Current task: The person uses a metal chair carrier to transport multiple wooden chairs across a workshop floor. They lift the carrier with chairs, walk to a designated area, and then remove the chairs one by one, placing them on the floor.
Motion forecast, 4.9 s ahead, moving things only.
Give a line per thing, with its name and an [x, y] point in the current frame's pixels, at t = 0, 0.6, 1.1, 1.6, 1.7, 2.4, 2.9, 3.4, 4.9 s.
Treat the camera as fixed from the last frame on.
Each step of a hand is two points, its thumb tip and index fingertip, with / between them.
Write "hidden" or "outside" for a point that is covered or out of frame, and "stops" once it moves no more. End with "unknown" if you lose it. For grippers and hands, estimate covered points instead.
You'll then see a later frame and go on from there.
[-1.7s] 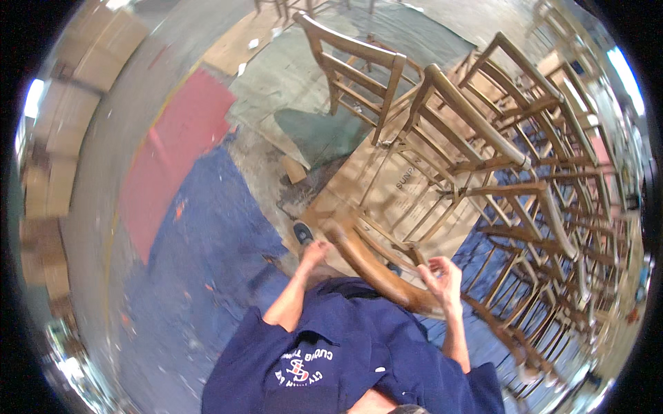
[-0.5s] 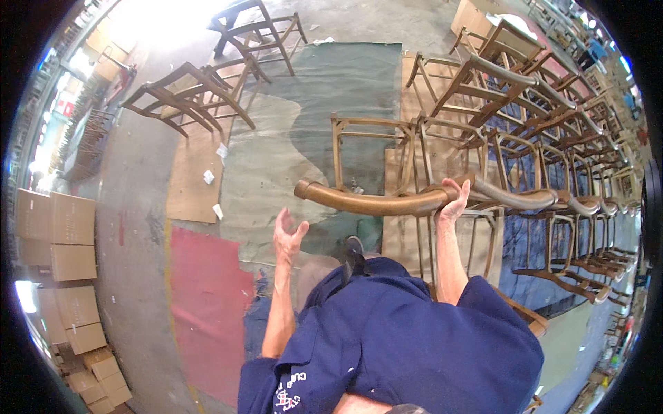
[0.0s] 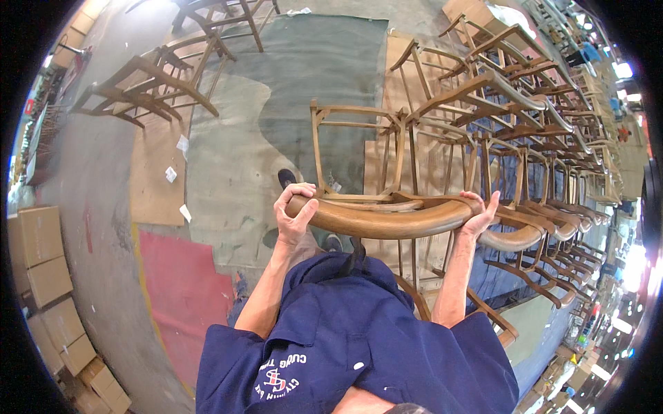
wooden chair frame: [368, 181] [303, 41] [333, 21] outside outside outside outside outside [466, 14]
left hand: [315, 203]/[309, 198] [231, 54]/[243, 56] [247, 37]/[265, 40] outside outside outside outside outside [411, 62]/[408, 60]
right hand: [500, 195]/[471, 195] [438, 32]/[425, 39] outside/[423, 4] outside outside outside outside [511, 16]/[501, 13] [292, 110]/[285, 112]

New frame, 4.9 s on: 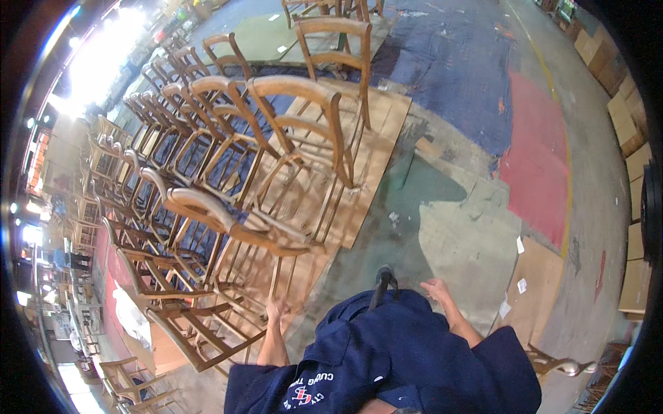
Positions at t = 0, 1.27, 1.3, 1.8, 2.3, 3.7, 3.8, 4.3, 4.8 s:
flat cart with metal handle: [300, 41] [300, 41] [300, 41] [300, 41] [300, 41] outside outside outside outside
left hand: [287, 298]/[287, 302] [421, 90]/[415, 95] [418, 95]/[413, 98] [412, 105]/[410, 112] [402, 12]/[397, 14] outside outside outside outside
right hand: [422, 285]/[426, 287] [482, 172]/[479, 177] [483, 166]/[482, 171] [479, 57]/[483, 62] [451, 35]/[450, 37] outside outside outside outside

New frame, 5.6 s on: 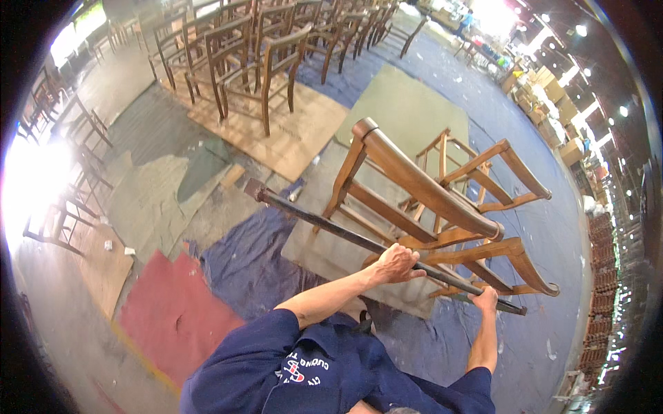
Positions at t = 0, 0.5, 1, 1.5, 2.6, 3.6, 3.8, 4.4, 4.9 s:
flat cart with metal handle: [383, 212] [377, 244] [370, 261] [249, 127] stops
wooden chair frame: [404, 197] [400, 215] [376, 229] [376, 229] [325, 183] [197, 116] [176, 118] [146, 104] [133, 90]
wooden chair frame: [482, 176] [489, 193] [452, 226] stops
wooden chair frame: [487, 264] [483, 282] [434, 291] stops
left hand: [423, 275]/[405, 262] [411, 308]/[398, 289] [287, 326]/[279, 310] [225, 400]/[221, 404] [160, 245]/[159, 250] [128, 240]/[130, 247] [114, 234]/[116, 240] [105, 238]/[109, 245] [98, 205]/[101, 212]
right hand: [471, 296]/[482, 290] [467, 315]/[476, 311] [448, 326]/[463, 321] [446, 289]/[426, 272] [389, 130]/[407, 148] [200, 22]/[216, 9] [172, 37]/[180, 26] [136, 50]/[137, 59] [125, 42]/[127, 50]

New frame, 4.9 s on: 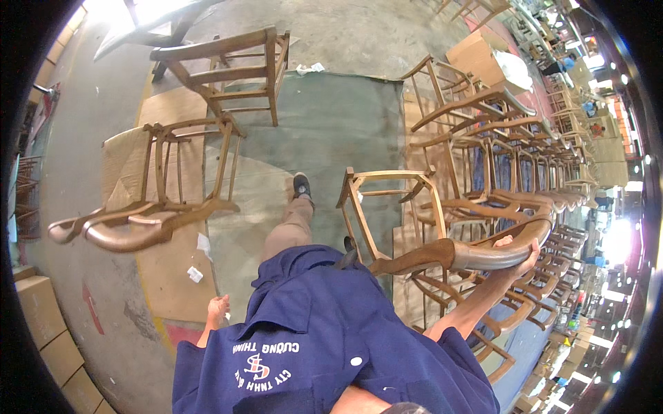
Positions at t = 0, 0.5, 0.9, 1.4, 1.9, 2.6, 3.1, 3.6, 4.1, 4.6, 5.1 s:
wooden chair frame: [425, 233] [427, 119] [413, 78] [409, 105] [404, 90] stops
left hand: [229, 296]/[228, 300] [243, 201]/[243, 211] [255, 185]/[253, 197] [255, 154]/[252, 160] [284, 97]/[277, 97] [371, 225]/[368, 218] [379, 262]/[381, 259] [413, 374]/[413, 368] [417, 362]/[418, 358] [398, 381]/[393, 375] [400, 379]/[398, 371]
right hand: [537, 240]/[517, 236] [531, 86]/[522, 93] [497, 53]/[487, 57] [481, 103]/[465, 104] [340, 225]/[336, 243] [296, 299]/[285, 297] [307, 338]/[296, 334] [322, 381]/[318, 377] outside outside outside

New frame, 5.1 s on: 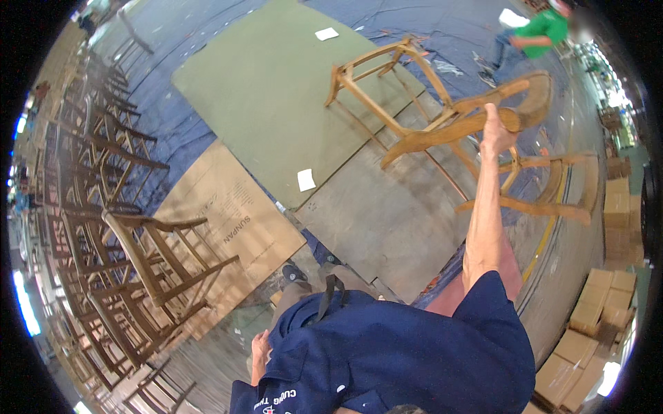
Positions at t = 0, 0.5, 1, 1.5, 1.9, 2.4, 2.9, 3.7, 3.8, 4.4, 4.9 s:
wooden chair frame: [430, 109] [426, 125] [409, 181] [399, 189] [393, 203] [366, 203] [355, 254] outside outside outside outside
left hand: [268, 335]/[265, 333] [255, 298]/[255, 300] [272, 281]/[271, 277] [384, 356]/[413, 305] [376, 355]/[396, 308] [308, 339]/[330, 328] [340, 396]/[358, 391] outside outside outside outside
right hand: [490, 103]/[511, 112] [446, 189]/[460, 184] [387, 299]/[400, 290] [378, 315]/[390, 297] [538, 208]/[530, 187] [489, 180]/[472, 165] [412, 138]/[390, 146] outside outside outside outside

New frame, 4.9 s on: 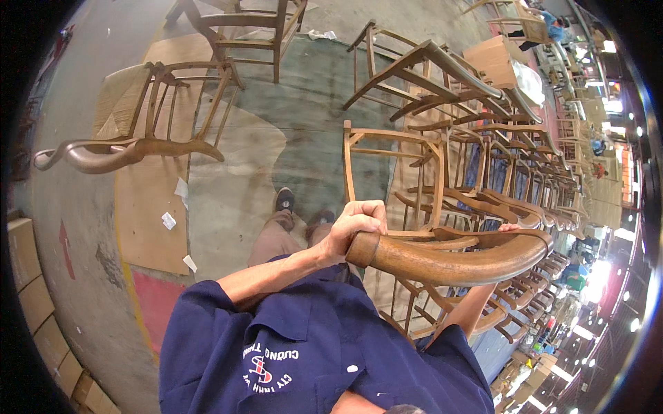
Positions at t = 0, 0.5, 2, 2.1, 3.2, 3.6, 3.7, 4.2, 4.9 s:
wooden chair frame: [414, 212] [448, 154] [405, 273] [405, 273] hidden hidden hidden hidden hidden
left hand: [370, 227]/[375, 235] [429, 146]/[428, 157] [340, 302]/[334, 294] [337, 319]/[332, 311] [320, 408]/[319, 403] [301, 400]/[297, 392] [256, 405]/[251, 399] outside/[240, 413] outside
right hand: [526, 246]/[515, 228] [501, 196]/[492, 183] [237, 342]/[230, 337] [240, 342]/[232, 338] outside outside unknown

